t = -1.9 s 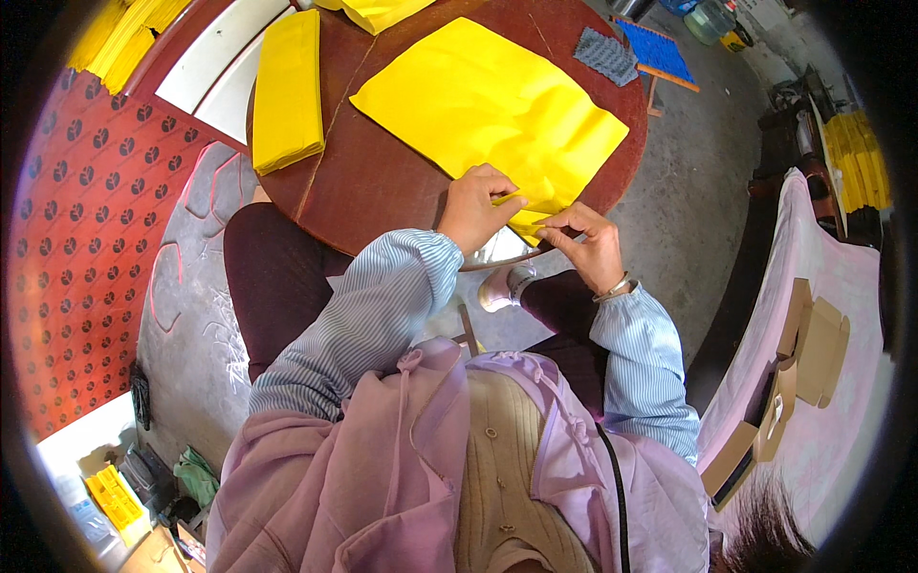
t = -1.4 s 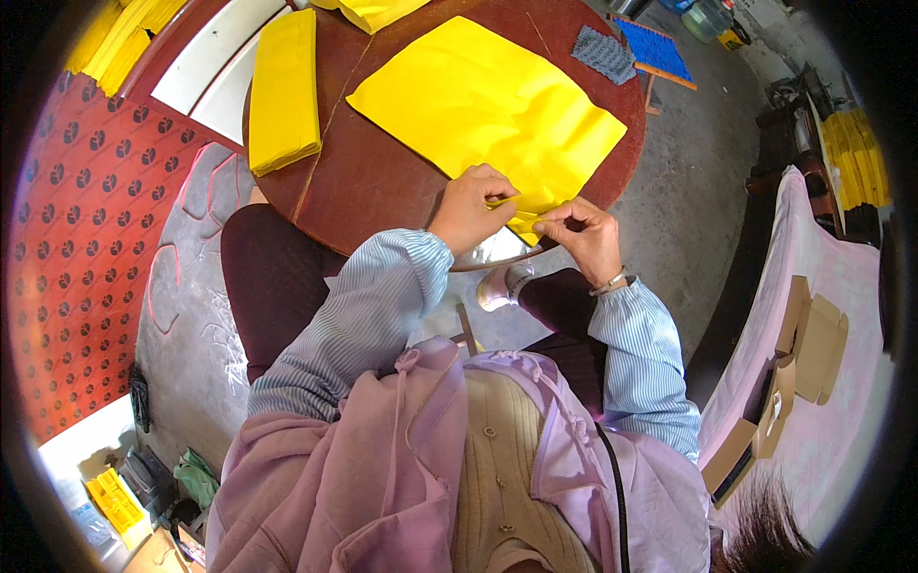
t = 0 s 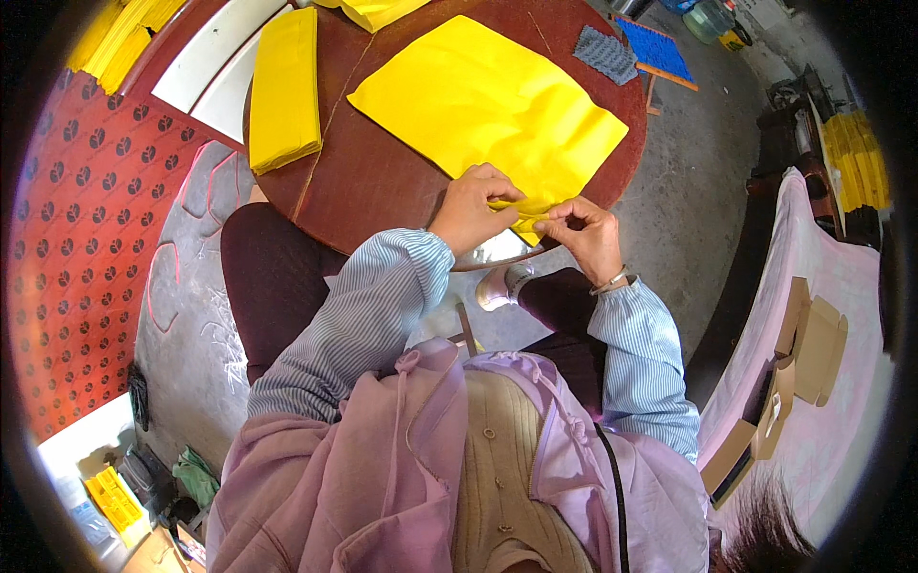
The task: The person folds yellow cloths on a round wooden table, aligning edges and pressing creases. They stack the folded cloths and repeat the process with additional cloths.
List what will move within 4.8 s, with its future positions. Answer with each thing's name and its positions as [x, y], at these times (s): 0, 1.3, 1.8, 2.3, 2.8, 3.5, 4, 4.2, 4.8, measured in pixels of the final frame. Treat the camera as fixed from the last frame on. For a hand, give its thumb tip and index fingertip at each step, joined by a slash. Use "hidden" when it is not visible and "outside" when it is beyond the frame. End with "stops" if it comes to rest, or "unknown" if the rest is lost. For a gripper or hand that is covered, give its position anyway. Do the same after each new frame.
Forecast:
right hand: [539, 226]/[547, 220] [609, 109]/[616, 105] [547, 243]/[542, 229] [545, 226]/[550, 220] stops

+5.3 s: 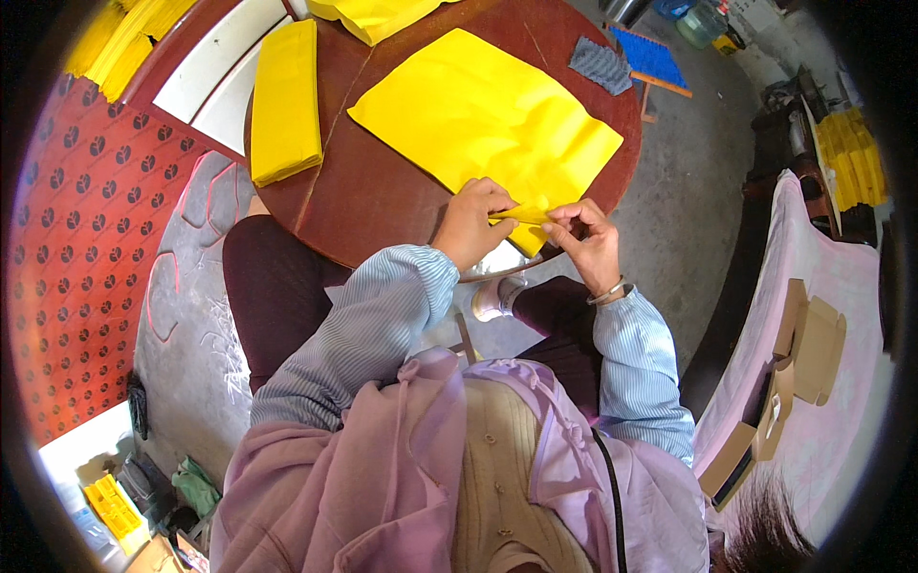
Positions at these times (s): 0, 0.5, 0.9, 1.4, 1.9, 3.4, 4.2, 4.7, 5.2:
yellow cloth sheets (thin bunch): [486, 125] [486, 120] [500, 142] [502, 146] [503, 134] [513, 136] [517, 116] [509, 132] [509, 125]
wide stack of yellow cloth sheets: hidden hidden [544, 253] [537, 249] [481, 200] stops
left hand: [510, 226]/[513, 210] [499, 212]/[506, 201] [434, 169]/[435, 144] [447, 142]/[455, 148] [393, 113]/[399, 104] [415, 119]/[444, 93] [493, 155]/[468, 100] [458, 135]/[426, 87] [467, 145]/[464, 143]
right hand: [544, 231]/[552, 216] [537, 230]/[536, 210] [565, 241]/[558, 226] [577, 242]/[572, 221] [593, 204]/[590, 197] [582, 204]/[610, 183] [496, 161]/[509, 127] [566, 199]/[582, 170] [557, 190]/[573, 162]

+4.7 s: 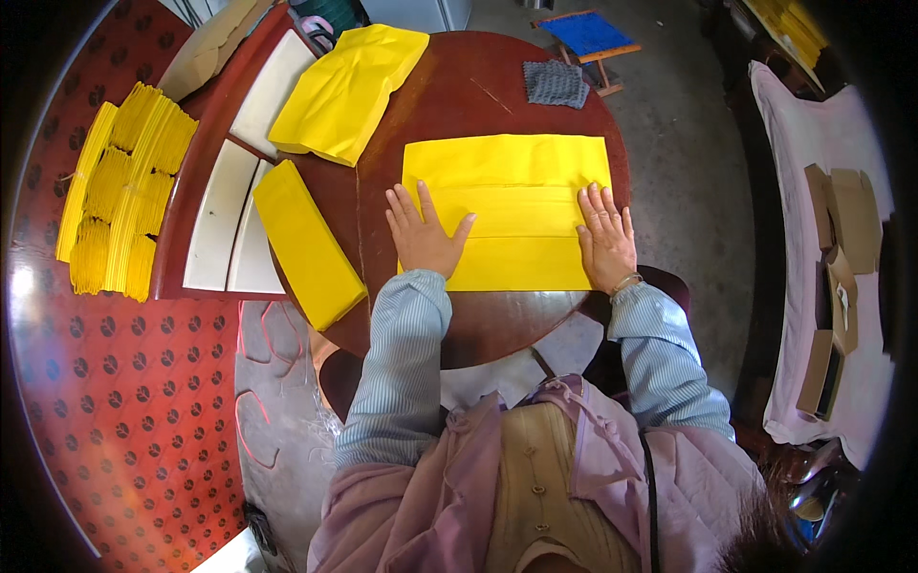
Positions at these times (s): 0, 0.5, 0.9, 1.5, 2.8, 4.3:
yellow cloth sheets (thin bunch): [506, 191] [504, 185] [517, 233] [498, 212] [510, 236] [496, 222]
left hand: [466, 214]/[418, 182] [477, 220]/[473, 216] [476, 235]/[476, 202] [478, 192]/[507, 177] [516, 237]/[527, 214] [418, 261]/[389, 244]
right hand: [581, 226]/[582, 193] [570, 223]/[572, 190] [575, 192]/[574, 159] [565, 186]/[586, 138] [612, 246]/[603, 223] [610, 200]/[610, 203]

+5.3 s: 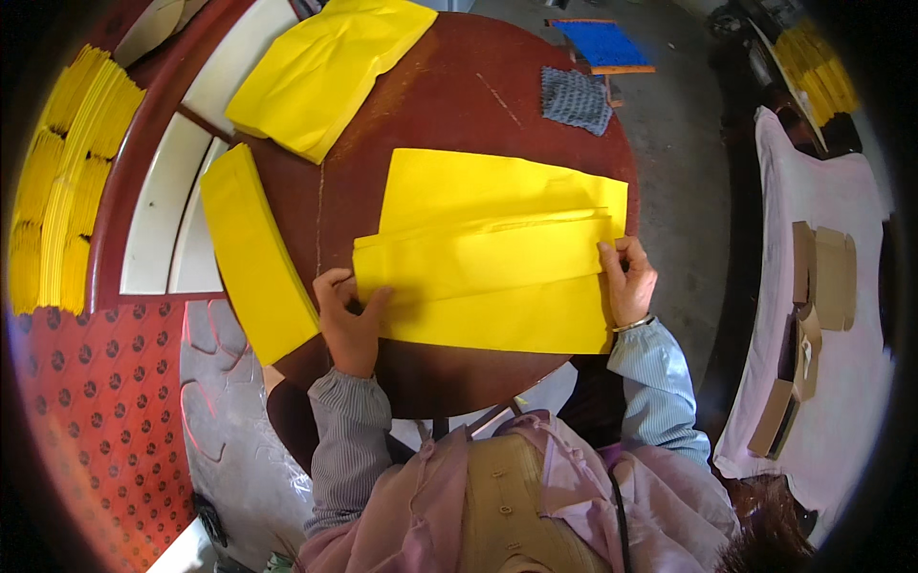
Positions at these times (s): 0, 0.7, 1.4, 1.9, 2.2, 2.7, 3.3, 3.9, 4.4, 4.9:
yellow cloth sheets (thin bunch): [485, 258] [487, 258] [484, 254] [481, 255] [483, 256] [487, 247] [475, 236] [483, 236] [482, 246] [478, 248]
left hand: [384, 290]/[349, 274] [396, 305]/[363, 265] [394, 292]/[361, 274] [390, 289]/[357, 273] [384, 287]/[354, 273] [409, 274]/[429, 245] [476, 251]/[448, 207] [463, 254]/[452, 215] [437, 273]/[423, 281] [416, 269]/[418, 259]
right hand: [604, 247]/[610, 251] [600, 262]/[616, 229] [604, 252]/[622, 230] [600, 254]/[617, 234] [604, 251]/[610, 236] [597, 247]/[595, 234] [477, 253]/[482, 211] [506, 257]/[497, 230] [513, 267]/[518, 261] [525, 267]/[525, 260]

